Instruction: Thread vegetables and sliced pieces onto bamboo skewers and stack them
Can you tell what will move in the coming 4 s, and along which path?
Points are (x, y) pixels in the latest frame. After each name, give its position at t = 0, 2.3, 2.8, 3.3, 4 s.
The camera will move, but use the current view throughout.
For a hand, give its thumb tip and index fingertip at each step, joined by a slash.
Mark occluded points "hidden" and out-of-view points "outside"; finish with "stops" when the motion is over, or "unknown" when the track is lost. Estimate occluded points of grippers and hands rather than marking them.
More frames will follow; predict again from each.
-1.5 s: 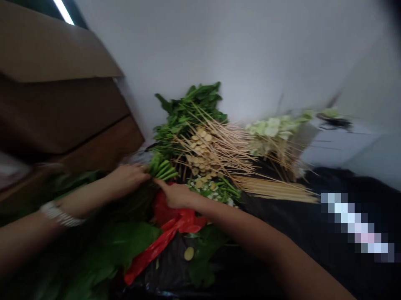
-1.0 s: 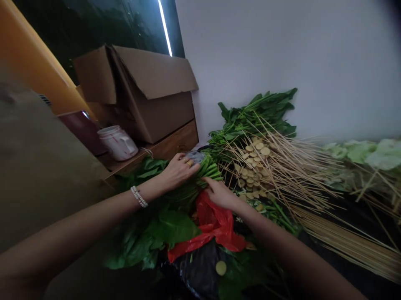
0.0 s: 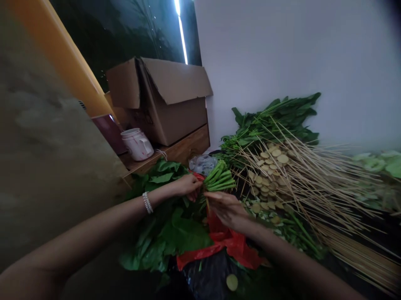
large bunch of water spinach: (175, 208) hidden hidden (184, 190) (194, 221)
brown straw tie: (206, 202) hidden hidden (224, 241) (225, 253)

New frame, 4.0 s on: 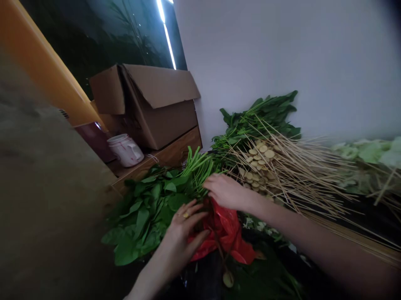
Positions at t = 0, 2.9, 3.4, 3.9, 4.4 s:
small handful of water spinach stalks: hidden (250, 210) (247, 214) (256, 226) (279, 235)
right hand: (211, 191)/(207, 192) (272, 213)/(269, 213) (281, 213)/(272, 202) (291, 221)/(282, 212) (367, 202)/(353, 195)

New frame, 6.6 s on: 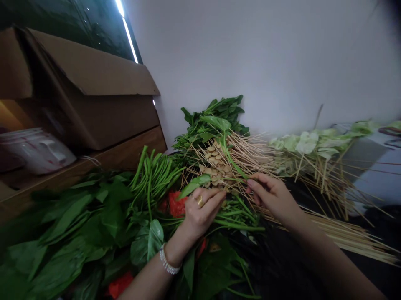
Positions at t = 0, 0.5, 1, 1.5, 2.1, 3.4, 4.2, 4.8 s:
single water spinach stalk: (235, 165) (226, 171) (224, 177) (229, 173) (221, 178) (214, 188) (222, 190) (231, 180)
left hand: (219, 200)/(227, 194) (216, 194)/(220, 189) (212, 193)/(219, 186) (209, 187)/(213, 178) (192, 184)/(198, 190) (219, 203)/(223, 212) (224, 193)/(221, 198) (218, 192)/(218, 186)
right hand: (246, 181)/(246, 187) (238, 190)/(238, 192) (238, 192)/(236, 193) (243, 188)/(241, 189) (245, 194)/(241, 184) (231, 203)/(222, 197) (230, 203)/(231, 202) (239, 188)/(236, 197)

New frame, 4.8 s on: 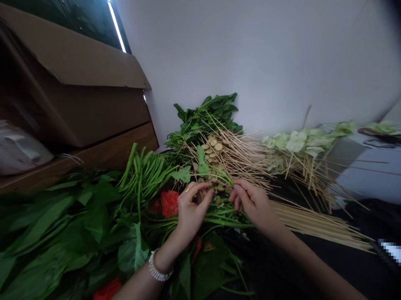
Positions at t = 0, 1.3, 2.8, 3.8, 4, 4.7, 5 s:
single water spinach stalk: (226, 178) (231, 179) (216, 191) (232, 195) (239, 196) (247, 200) (248, 201)
left hand: (212, 191)/(212, 185) (206, 190)/(208, 188) (218, 204)/(220, 208) (205, 189)/(208, 182) (210, 196)/(216, 186) (212, 199)/(219, 193) (214, 201)/(223, 194)
right hand: (233, 186)/(230, 195) (236, 184)/(238, 195) (221, 202)/(222, 205) (235, 192)/(231, 193) (235, 196)/(228, 195) (233, 200)/(229, 203) (233, 202)/(229, 204)

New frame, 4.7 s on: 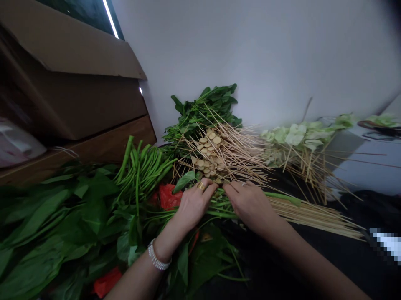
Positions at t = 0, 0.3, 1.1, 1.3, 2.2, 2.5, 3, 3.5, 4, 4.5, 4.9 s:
single water spinach stalk: (244, 192) (246, 193) hidden hidden (250, 235) stops
single water spinach stalk: hidden hidden hidden hidden hidden hidden hidden (222, 205) (226, 201) (215, 206) (218, 186)
bundle of plucked leafy sprigs: hidden hidden hidden hidden (169, 200) (161, 201) (159, 205) (175, 201) (178, 198) (168, 205) (170, 209)
left hand: (210, 192)/(217, 186) (212, 193)/(221, 186) (193, 176)/(199, 179) (181, 175)/(187, 172) (208, 196)/(216, 189) (199, 186)/(210, 177) (190, 179)/(193, 182) (225, 203)/(226, 190) (224, 207)/(230, 199) (207, 188)/(210, 187) (212, 206)/(226, 200)
right hand: (230, 193)/(227, 195) (231, 194)/(227, 197) (229, 200)/(231, 210) (225, 208)/(230, 218) (230, 186)/(227, 185) (226, 192)/(220, 190) (230, 208)/(237, 216) (232, 209)/(229, 202) (235, 207)/(224, 190) (230, 207)/(220, 197) (243, 183)/(237, 183)

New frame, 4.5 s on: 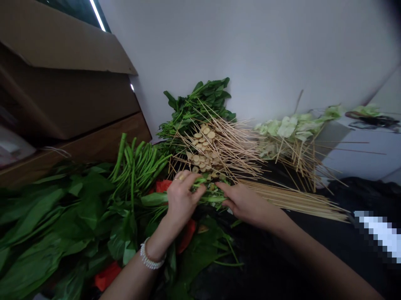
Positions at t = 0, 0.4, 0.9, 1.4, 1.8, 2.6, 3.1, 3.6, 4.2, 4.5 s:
single water spinach stalk: (210, 198) (212, 179) (214, 127) (205, 137) (190, 148) (186, 182) (219, 108) (262, 139) (235, 152) (237, 158)
bundle of plucked leafy sprigs: (163, 199) (163, 201) (184, 204) (153, 177) (160, 184) (166, 203) (185, 198) (180, 207) (185, 206) (191, 193)
left hand: (201, 182)/(204, 180) (205, 197)/(217, 190) (208, 203)/(216, 203) (181, 164)/(187, 161) (197, 173)/(204, 164) (208, 198)/(210, 199) (186, 168)/(191, 172) (199, 179)/(197, 177) (207, 184)/(204, 188) (204, 187)/(207, 185)
right hand: (224, 199)/(215, 190) (236, 175)/(230, 175) (250, 152)/(251, 153) (242, 159)/(243, 159) (233, 171)/(232, 168) (222, 198)/(213, 195) (255, 151)/(250, 147) (248, 154)/(244, 149) (231, 168)/(229, 172) (226, 173)/(229, 173)

